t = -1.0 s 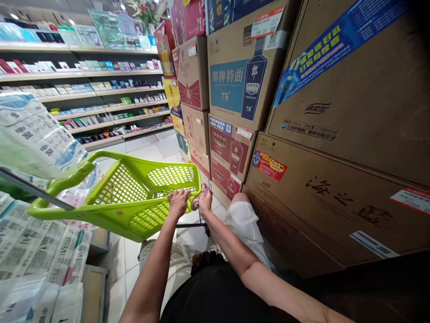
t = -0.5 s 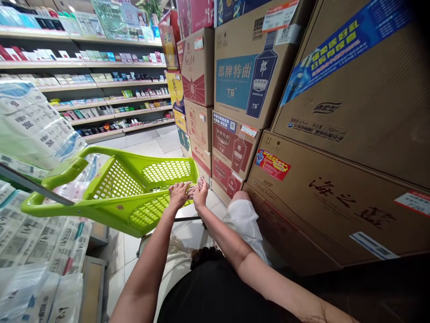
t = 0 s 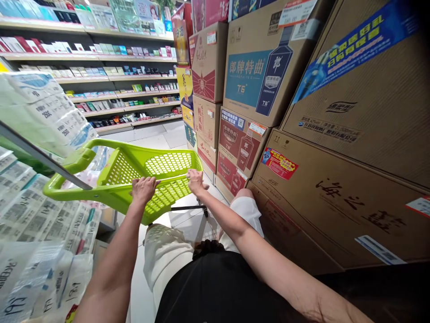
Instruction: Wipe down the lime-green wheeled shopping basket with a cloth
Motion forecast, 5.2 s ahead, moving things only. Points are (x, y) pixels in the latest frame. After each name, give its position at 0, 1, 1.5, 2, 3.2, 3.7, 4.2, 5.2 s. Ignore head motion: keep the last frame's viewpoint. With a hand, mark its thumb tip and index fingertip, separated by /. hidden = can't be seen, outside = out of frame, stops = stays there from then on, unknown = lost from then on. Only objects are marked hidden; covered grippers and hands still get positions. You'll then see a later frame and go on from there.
lime-green wheeled shopping basket: (143, 181) (170, 181) (172, 178) (168, 180) (163, 183) (164, 186) (170, 182) (170, 176)
small pinkish-grey cloth: (202, 184) (220, 180) (219, 179) (218, 179) (157, 199) (170, 195) (170, 192) (170, 187)
left hand: (159, 180)/(156, 186) (184, 175)/(182, 180) (187, 175)/(184, 178) (145, 173)/(129, 167) (119, 187)/(109, 180) (124, 193)/(125, 183) (131, 189)/(126, 179) (151, 183)/(159, 180)
right hand: (191, 181)/(185, 172) (204, 173)/(200, 172) unknown

